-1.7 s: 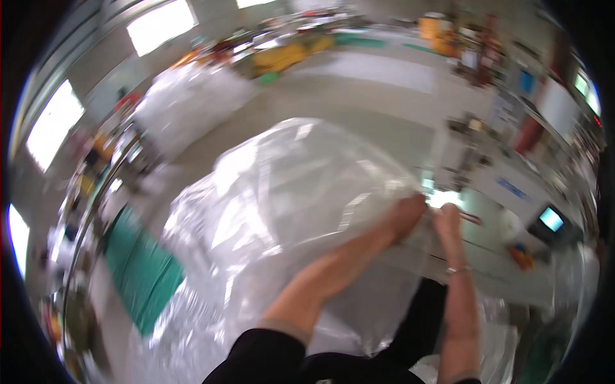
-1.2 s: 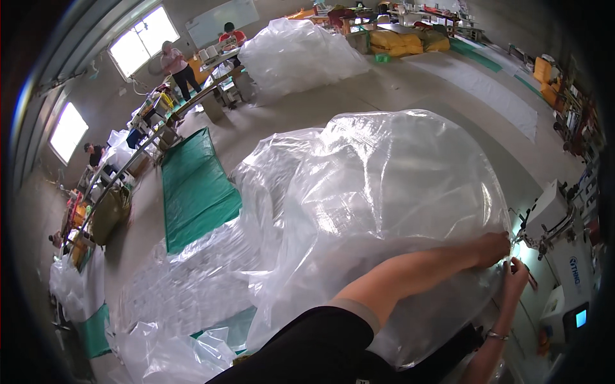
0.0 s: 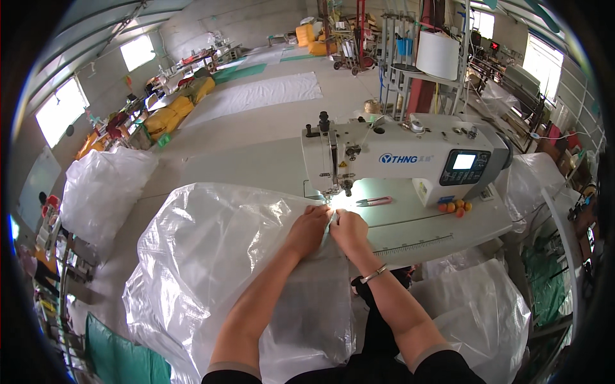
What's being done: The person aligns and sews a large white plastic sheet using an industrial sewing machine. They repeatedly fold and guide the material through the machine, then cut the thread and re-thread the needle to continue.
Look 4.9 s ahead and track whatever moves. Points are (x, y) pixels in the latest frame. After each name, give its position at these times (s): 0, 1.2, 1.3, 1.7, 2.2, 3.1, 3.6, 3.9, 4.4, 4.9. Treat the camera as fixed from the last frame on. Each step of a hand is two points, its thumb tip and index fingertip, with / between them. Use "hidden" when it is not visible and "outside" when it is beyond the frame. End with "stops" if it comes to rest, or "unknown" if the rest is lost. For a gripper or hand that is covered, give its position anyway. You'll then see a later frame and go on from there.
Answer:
large translucent white plastic sheet: (240, 278) (238, 285) (238, 286) (237, 286) (236, 286) (240, 281) (242, 276) (231, 278) (237, 297) (242, 321)
left hand: (321, 225)/(331, 212) (326, 222)/(330, 210) (326, 223)/(330, 211) (327, 224)/(330, 215) (328, 227)/(330, 215) (333, 230)/(330, 218) (311, 306)/(318, 285) (260, 372)/(258, 359) (320, 368)/(314, 347) outside/(315, 366)
right hand: (332, 220)/(338, 219) (333, 244)/(336, 239) (333, 246)/(336, 243) (335, 260)/(336, 260) (334, 239)/(341, 239) (333, 264)/(336, 257) (331, 233)/(334, 233) (343, 261)/(345, 253) (315, 305)/(309, 292) (317, 381)/(310, 378)

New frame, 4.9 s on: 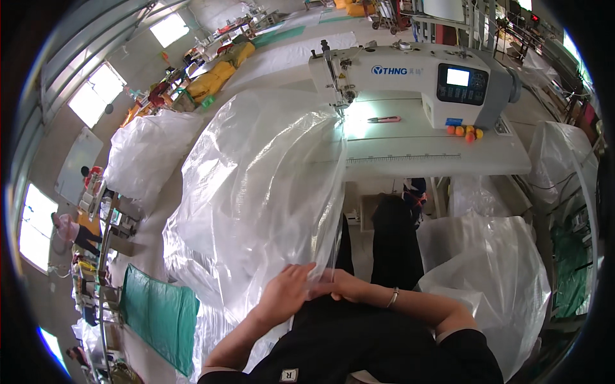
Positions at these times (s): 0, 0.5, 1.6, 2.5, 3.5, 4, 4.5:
large translucent white plastic sheet: (255, 211) (258, 215) (248, 197) (251, 190) (257, 182) (258, 179) (259, 172)
left hand: (303, 291)/(312, 263) (314, 291)/(324, 273) (322, 266)/(316, 269) (330, 271)/(326, 271) (351, 189)/(350, 197) (345, 175)/(352, 163) (340, 144)/(344, 138)
right hand: (315, 290)/(312, 289) (325, 299)/(328, 293) (329, 213)/(323, 216) (348, 153)/(353, 150) (353, 145)/(353, 144) (353, 185)/(354, 174) (345, 159)/(349, 160)

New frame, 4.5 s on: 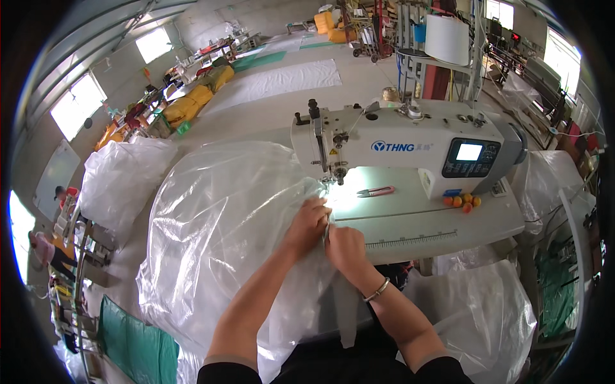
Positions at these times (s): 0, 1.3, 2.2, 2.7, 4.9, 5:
large translucent white plastic sheet: (234, 250) (231, 261) (230, 271) (228, 265) (215, 250) (216, 249)
left hand: (323, 217)/(328, 209) (228, 322)/(227, 315) (156, 328)/(141, 318) (199, 333)/(197, 333) (318, 282)/(317, 280) (317, 279)/(316, 278)
right hand: (329, 235)/(333, 235) (309, 307)/(312, 307) (336, 309)/(336, 306) (327, 322)/(330, 321) (326, 234)/(331, 226) (325, 232)/(331, 225)

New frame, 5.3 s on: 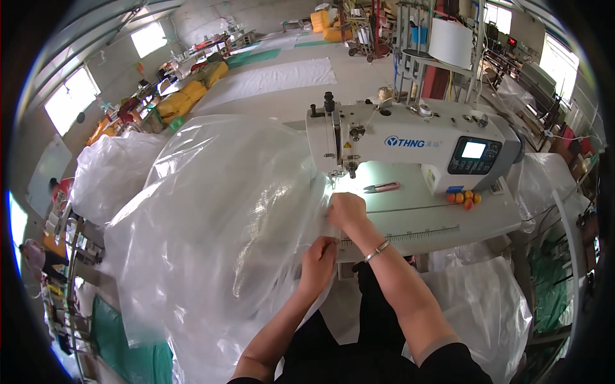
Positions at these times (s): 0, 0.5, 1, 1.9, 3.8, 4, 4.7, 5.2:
large translucent white plastic sheet: (221, 240) (219, 253) (221, 243) (221, 241) (223, 250) (227, 269) (224, 286) (222, 278)
left hand: (332, 246)/(334, 243) (339, 249)/(348, 239) (326, 224)/(333, 216) (311, 201)/(317, 195) (207, 240)/(210, 225) (222, 326)/(225, 312) (216, 326)/(217, 308) (223, 325)/(216, 318)
right hand: (333, 206)/(337, 206) (344, 263)/(346, 249) (335, 238)/(338, 231) (334, 212)/(335, 207) (335, 208)/(334, 201) (351, 194)/(350, 188) (317, 240)/(319, 239) (301, 321)/(298, 326)

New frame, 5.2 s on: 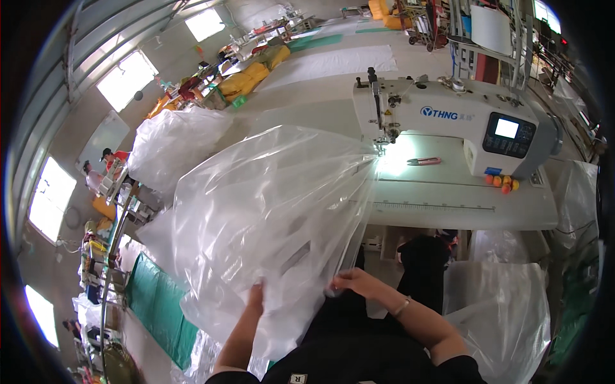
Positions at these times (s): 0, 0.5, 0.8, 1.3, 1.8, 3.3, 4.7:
large translucent white plastic sheet: (269, 230) (229, 202) (252, 207) (275, 220) (286, 203) (281, 224) (277, 221)
left hand: (260, 278)/(255, 271) (163, 226)/(159, 219) (256, 278)/(262, 273) (286, 157)/(283, 120) (327, 224)/(326, 221) (361, 278)/(373, 274) (372, 177)/(379, 171)
right hand: (333, 279)/(329, 284) (337, 283)/(332, 296) (340, 286)/(337, 294) (373, 287)/(379, 290) (337, 180)/(336, 165) (368, 283)/(369, 269) (381, 183)/(382, 178)

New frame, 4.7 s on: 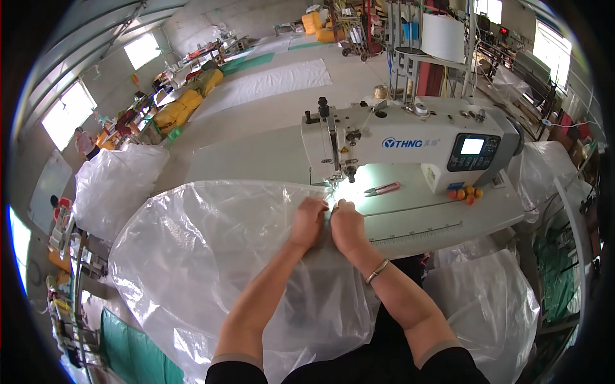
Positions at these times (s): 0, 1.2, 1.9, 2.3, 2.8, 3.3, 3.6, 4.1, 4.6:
large translucent white plastic sheet: (235, 278) (240, 272) (240, 293) (236, 287) (240, 307) (239, 299) (233, 282) (237, 292) (241, 308)
left hand: (326, 214)/(333, 205) (326, 298)/(329, 270) (334, 339)/(322, 317) (273, 366)/(277, 363) (316, 323)/(307, 314) (281, 349)/(278, 331) (228, 352)/(228, 340) (259, 379)/(255, 372) outside
right hand: (337, 217)/(337, 212) (336, 216)/(337, 209) (344, 287)/(344, 271) (324, 353)/(318, 352) (324, 378)/(318, 373) outside outside outside outside

